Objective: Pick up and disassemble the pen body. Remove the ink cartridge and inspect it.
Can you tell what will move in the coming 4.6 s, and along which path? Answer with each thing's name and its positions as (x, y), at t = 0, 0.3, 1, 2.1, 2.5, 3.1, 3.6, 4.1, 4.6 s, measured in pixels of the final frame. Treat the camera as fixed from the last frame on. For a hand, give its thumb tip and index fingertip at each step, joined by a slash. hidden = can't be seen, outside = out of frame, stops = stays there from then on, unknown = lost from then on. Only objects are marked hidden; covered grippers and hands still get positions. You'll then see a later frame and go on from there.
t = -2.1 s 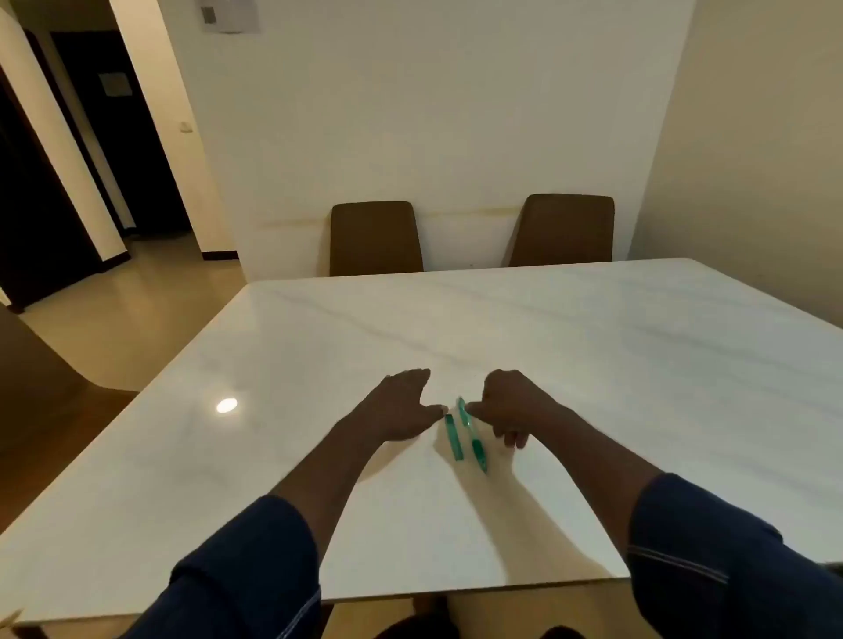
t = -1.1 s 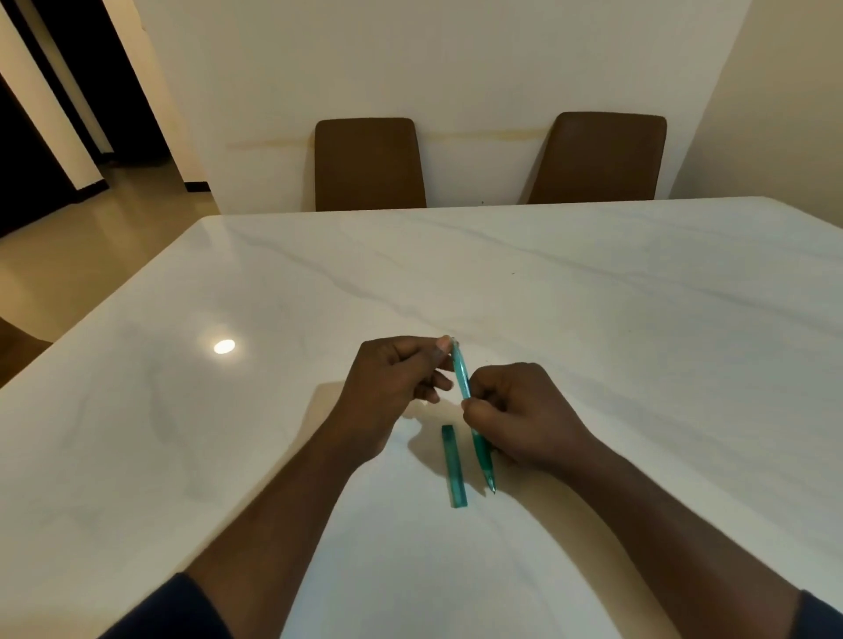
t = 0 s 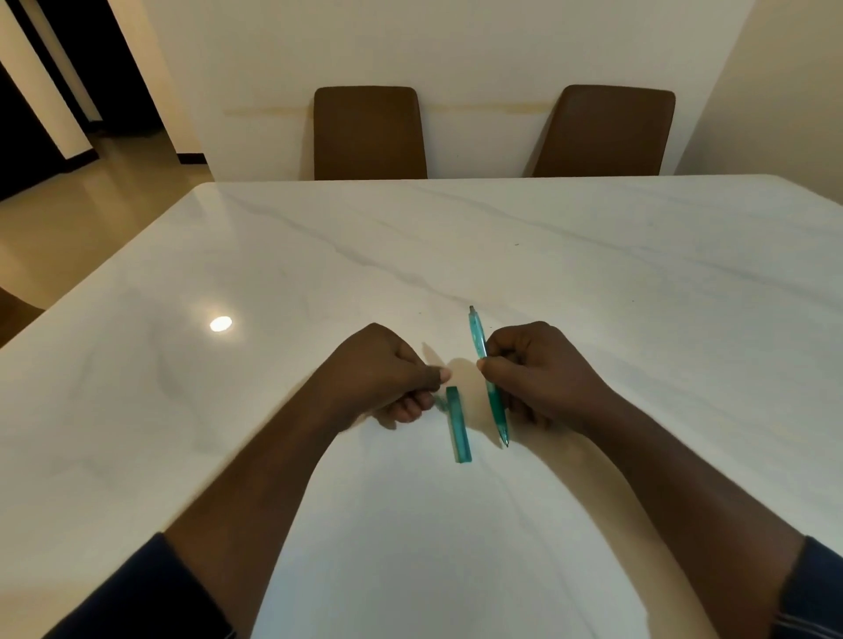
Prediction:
teal mechanical pencil: (490, 377) (479, 377) (493, 365) (491, 403) (484, 413) stops
teal translucent lead refill case: (458, 424) (458, 424) (458, 424) (461, 428) (460, 384) (460, 381) (476, 358) (474, 355) (490, 343)
dark teal square lead case cap: (452, 393) (452, 393) (452, 393) (454, 397) (452, 351) (452, 340) (418, 385) (425, 408) (425, 408)
small translucent teal pencil end cap: (443, 383) (444, 404) stops
tiny dark pencil eraser plug: (472, 310) (461, 305) (431, 365) (436, 408) stops
left hand: (446, 367)/(430, 391) (446, 311)/(457, 314) (417, 367)/(424, 371) (482, 469)/(468, 382) (475, 415)/(460, 335) (449, 331)/(453, 330) (415, 379)/(415, 383) (429, 374)/(424, 387) (439, 345)/(466, 350)
right hand: (485, 362)/(494, 381) (473, 360)/(477, 379) (486, 351)/(492, 371) (477, 385)/(470, 340) (466, 361)/(467, 341) (453, 367)/(466, 398) (470, 351)/(483, 376) (469, 347)/(477, 369) (485, 345)/(469, 336)

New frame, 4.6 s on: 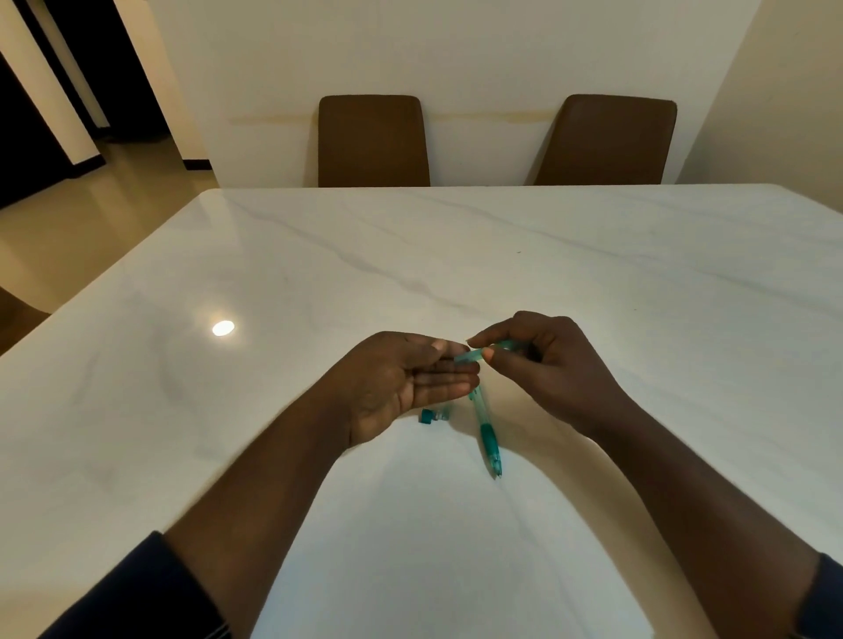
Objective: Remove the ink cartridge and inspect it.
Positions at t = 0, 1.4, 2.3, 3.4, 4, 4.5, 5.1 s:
teal translucent lead refill case: (490, 350) (466, 350) (469, 342) (505, 323) (516, 324) (503, 348) (475, 376)
thin pencil lead: hidden hidden (425, 316) (459, 330) (471, 318) hidden hidden
left hand: (439, 352)/(466, 358) (431, 311)/(438, 319) (407, 298)/(423, 312) (438, 306)/(453, 320) (426, 353)/(458, 317) (430, 313)/(471, 319) (391, 289)/(469, 337)
right hand: (486, 353)/(470, 344) (468, 358)/(460, 354) (469, 354)/(463, 354) (484, 340)/(489, 353) (482, 327)/(475, 354) (460, 340)/(449, 359) (458, 376)/(432, 365)

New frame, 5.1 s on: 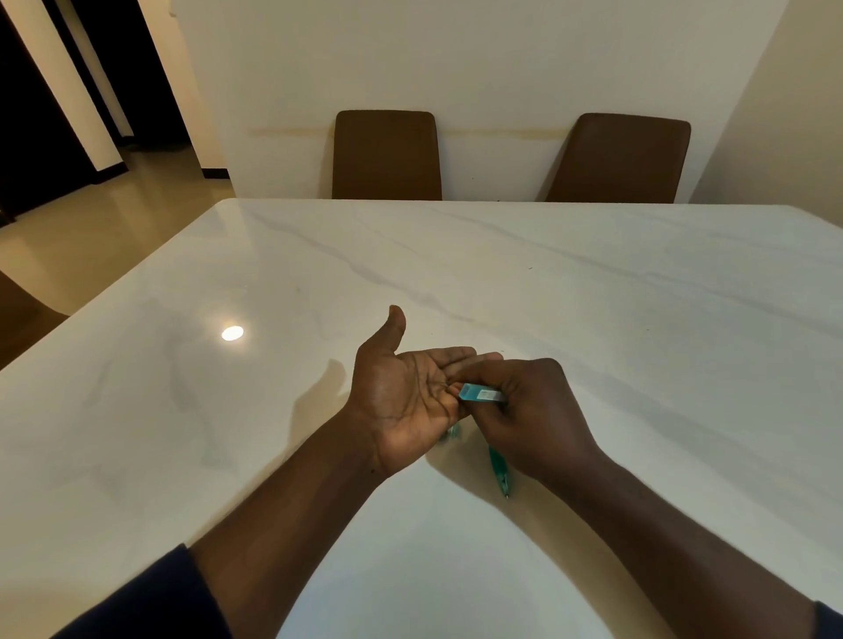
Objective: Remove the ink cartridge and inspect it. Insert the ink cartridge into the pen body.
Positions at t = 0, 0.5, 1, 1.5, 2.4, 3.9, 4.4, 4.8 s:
teal translucent lead refill case: (485, 394) (517, 363) (534, 350) (528, 352) (503, 366) (515, 356) (497, 373) (499, 381)
dark teal square lead case cap: (434, 432) (434, 432) (434, 432) (434, 432) (434, 432) (455, 324) (482, 343) (482, 356)
left hand: (403, 303)/(480, 353) (427, 307)/(475, 337) (470, 346)/(479, 346) (458, 332)/(467, 345) (478, 324)/(489, 325) (461, 343)/(464, 327) (483, 343)/(490, 329) (485, 356)/(480, 351)
right hand: (468, 393)/(442, 381) (486, 352)/(471, 366) (482, 342)/(473, 364) (481, 348)/(477, 373) (472, 362)/(479, 399) (483, 354)/(490, 388) (478, 367)/(494, 405) (492, 377)/(491, 403)

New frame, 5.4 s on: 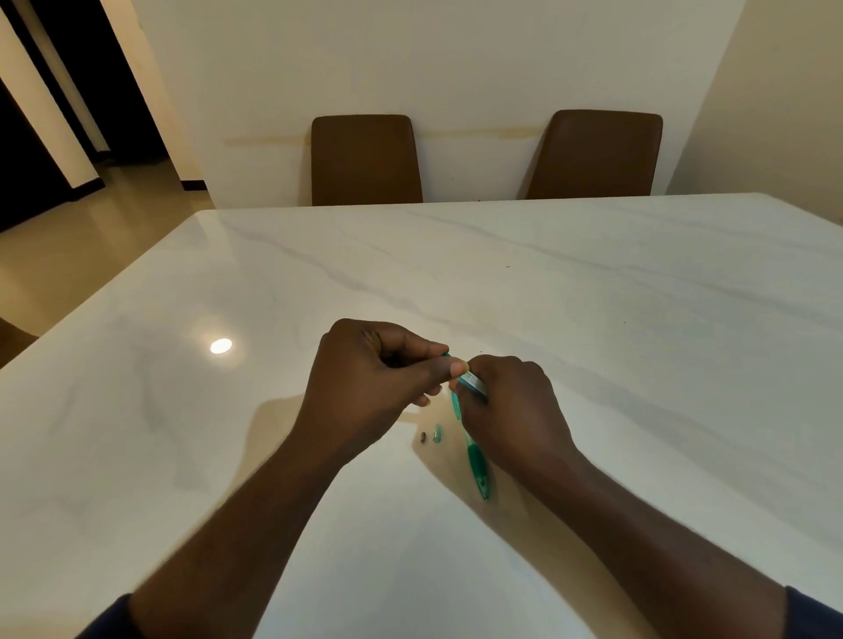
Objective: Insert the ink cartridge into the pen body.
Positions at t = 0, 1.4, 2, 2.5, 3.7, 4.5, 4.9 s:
teal translucent lead refill case: (472, 383) (432, 408) (471, 423) (474, 432) (453, 429) stops
dark teal square lead case cap: (448, 357) (424, 371) (462, 383) (466, 401) (435, 402) stops
thin pencil lead: hidden (449, 360) (480, 360) (480, 355) (455, 349) (434, 353) (436, 358)
left hand: (458, 364)/(448, 353) (428, 378)/(429, 374) (468, 389)/(465, 381) (478, 393)/(469, 389) (445, 343)/(458, 342) (425, 327)/(430, 329) (425, 329)/(433, 324)
right hand: (468, 382)/(466, 406) (458, 362)/(453, 379) (493, 363)/(489, 377) (491, 356)/(485, 373) (459, 356)/(449, 371) (471, 409)/(495, 422) (472, 417)/(505, 420)

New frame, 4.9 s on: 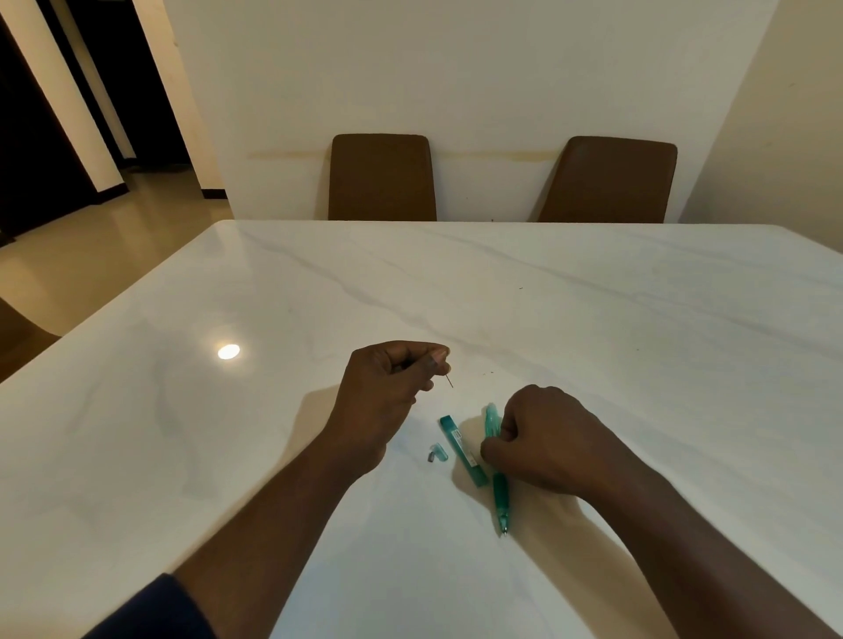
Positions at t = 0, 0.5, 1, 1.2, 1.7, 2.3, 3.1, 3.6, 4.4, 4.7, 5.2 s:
teal mechanical pencil: (498, 470) (478, 386) (471, 391) (471, 392) (471, 392) (489, 370) (491, 371) (488, 375) (467, 386) stops
small translucent teal pencil end cap: (440, 453) (440, 453) (440, 453) (440, 453) (440, 453) (440, 453) (436, 390) (435, 361) (433, 337) (430, 338) (426, 344)
thin pencil lead: (449, 378) (438, 335) (445, 338) (445, 338) hidden hidden hidden hidden hidden hidden hidden
left hand: (439, 349)/(447, 345) (414, 317)/(421, 302) (427, 318)/(434, 306) (426, 319)/(433, 307) (444, 333)/(453, 320) (428, 353)/(426, 364) (454, 449)/(450, 441) (430, 364)/(442, 356) (421, 336)/(443, 328) (422, 335)/(442, 332) (422, 339)/(432, 326)
right hand: (482, 440)/(516, 445) (475, 394)/(490, 398) (468, 402)/(487, 405) (467, 402)/(486, 405) (465, 402)/(484, 405) (489, 366)/(491, 366) (490, 362)/(496, 369) (486, 370)/(489, 372) (471, 391)/(468, 391) stops

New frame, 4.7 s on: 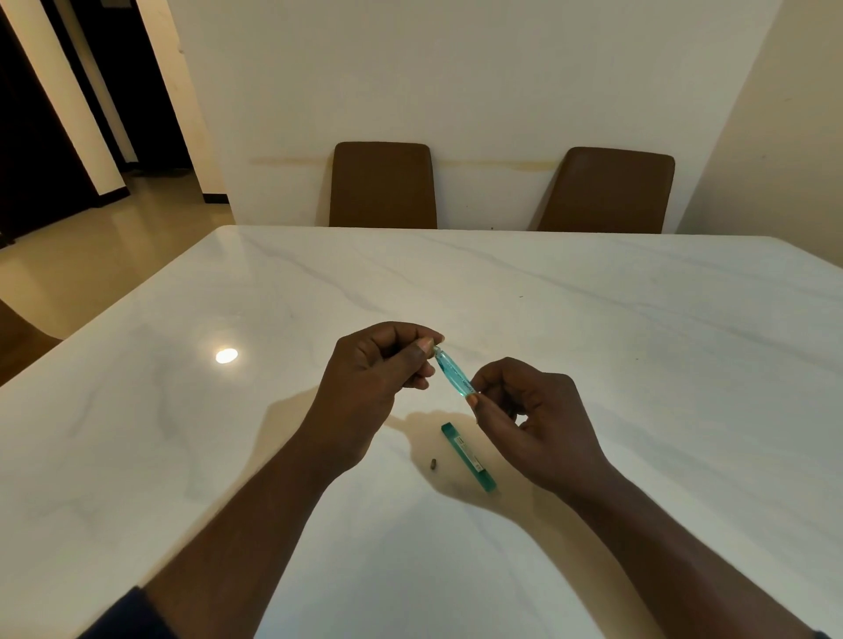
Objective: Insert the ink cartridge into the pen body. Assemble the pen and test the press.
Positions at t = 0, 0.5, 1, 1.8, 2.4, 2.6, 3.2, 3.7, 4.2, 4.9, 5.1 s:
teal mechanical pencil: (468, 391) (467, 391) (465, 393) (488, 419) (492, 443) (493, 445) (493, 445) (489, 445) (471, 422) (486, 415) (487, 417)
small translucent teal pencil end cap: (435, 345) (430, 351) (430, 354) (464, 362) (464, 393) (461, 394) (461, 394) (455, 395) (439, 358) (419, 386) (437, 444)
left hand: (424, 342)/(445, 340) (424, 346)/(435, 333) (424, 353)/(429, 341) (421, 367)/(423, 341) (442, 464)/(431, 445) (441, 463)/(431, 449) (439, 458)/(431, 454) (428, 445)/(428, 451) (431, 372)/(447, 362) (411, 387)/(422, 390) (429, 438)/(431, 445)
right hand: (474, 396)/(471, 401) (473, 393)/(467, 400) (471, 393)/(465, 401) (472, 394)/(473, 364) (466, 411)/(477, 398) (472, 406)/(491, 420) (465, 418)/(497, 433) (468, 427)/(490, 439) (457, 409)/(469, 423) (468, 402)/(481, 413) (469, 399)/(481, 413)

